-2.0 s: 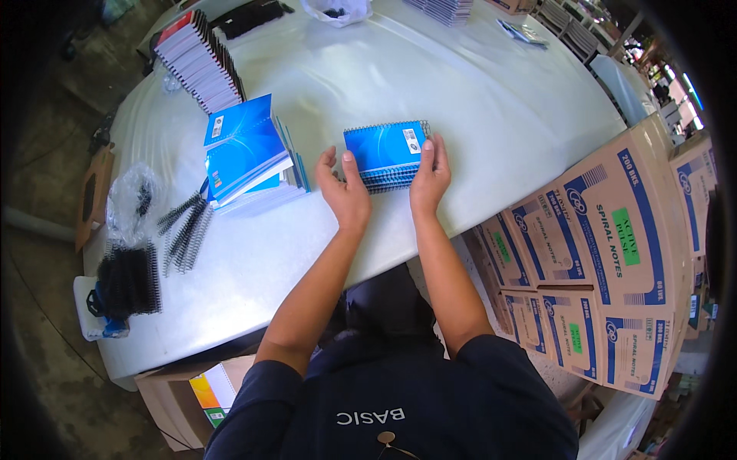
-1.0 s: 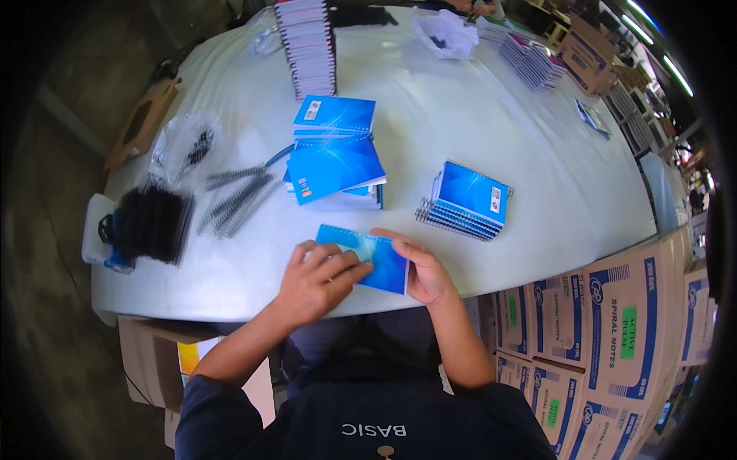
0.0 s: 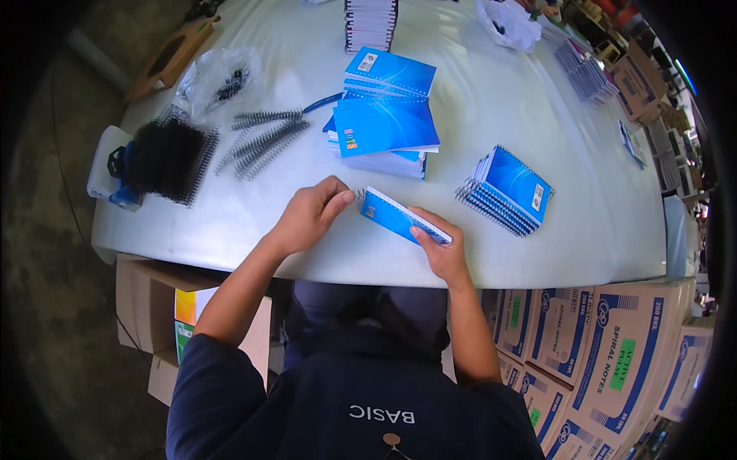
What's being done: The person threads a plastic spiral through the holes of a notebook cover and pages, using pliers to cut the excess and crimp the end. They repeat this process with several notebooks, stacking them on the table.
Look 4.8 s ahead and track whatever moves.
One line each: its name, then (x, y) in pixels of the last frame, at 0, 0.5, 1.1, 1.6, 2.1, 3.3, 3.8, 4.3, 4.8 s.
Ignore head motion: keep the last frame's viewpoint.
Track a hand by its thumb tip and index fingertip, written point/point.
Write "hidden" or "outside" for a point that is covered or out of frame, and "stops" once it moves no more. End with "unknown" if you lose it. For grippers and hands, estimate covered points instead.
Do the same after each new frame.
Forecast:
blue notebook: (401, 219) (398, 225) (374, 250) (368, 260) (374, 246) (376, 263) (354, 267) (322, 259) (366, 259)
black spiral coil: (358, 195) (340, 195) (316, 194) (315, 233) (318, 227) (304, 200) (305, 220) (277, 230) (316, 221)
left hand: (351, 197)/(344, 199) (355, 205)/(352, 195) (357, 306)/(351, 240) (343, 255)/(337, 208) (326, 223)/(319, 219) (342, 302)/(336, 237) (337, 316)/(321, 243) (344, 288)/(316, 236) (359, 321)/(356, 256)
right hand: (414, 229)/(409, 211) (406, 235)/(401, 217) (384, 258)/(381, 240) (379, 266)/(370, 248) (384, 253)/(377, 237) (377, 267)/(369, 243) (356, 278)/(353, 247) (333, 282)/(320, 255) (357, 265)/(354, 233)

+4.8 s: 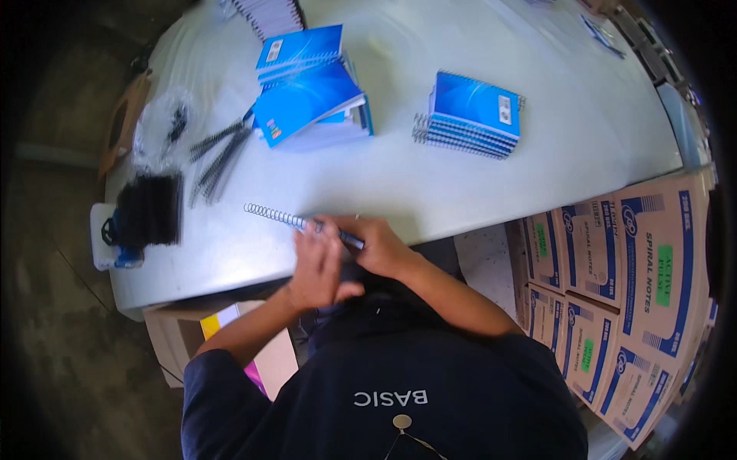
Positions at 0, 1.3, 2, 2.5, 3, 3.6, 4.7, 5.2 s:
blue notebook: (340, 236) (324, 228) (487, 104) (477, 101) (471, 116) stops
black spiral coil: (282, 216) (318, 214) (482, 128) (471, 125) (468, 142) stops
blue notebook: (305, 102) (305, 102) (305, 102) (305, 102) (305, 102) (371, 201) (362, 193) (362, 197)
black spiral coil: hidden hidden hidden hidden hidden hidden (281, 213) (299, 202)
left hand: (360, 299)/(330, 236) (332, 218)/(334, 208) (470, 126)/(471, 98) (430, 96)/(418, 89) (427, 121)/(408, 99) (321, 227)/(327, 195) (293, 174)/(300, 205) (302, 209)/(299, 179)
right hand: (337, 244)/(320, 215) (324, 222)/(326, 215) (520, 140)/(518, 107) (516, 120)/(517, 108) (510, 136)/(513, 122) (391, 187)/(375, 170) (377, 205)/(361, 186) (376, 208)/(360, 191)

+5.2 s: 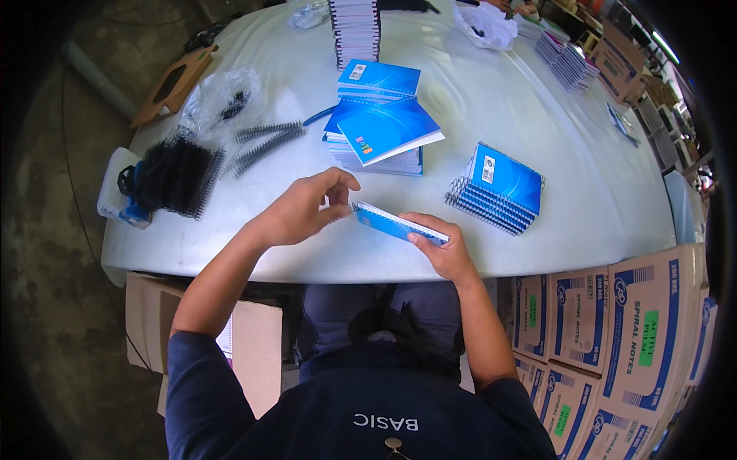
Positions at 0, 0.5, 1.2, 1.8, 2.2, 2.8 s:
blue notebook: (398, 224) (394, 227) (389, 230) (377, 239) (365, 250) (366, 270)
black spiral coil: (344, 210) (341, 213) (322, 212) (275, 190) (302, 216) (303, 229)
left hand: (346, 218)/(351, 189) (343, 213)/(345, 203) (337, 219)/(335, 208) (342, 222)/(341, 208) (354, 308)/(350, 244) (357, 332)/(344, 271)
right hand: (411, 237)/(400, 218) (406, 239)/(395, 219) (400, 240)/(388, 222) (389, 247)/(381, 229) (382, 261)/(372, 240) (375, 273)/(364, 253)

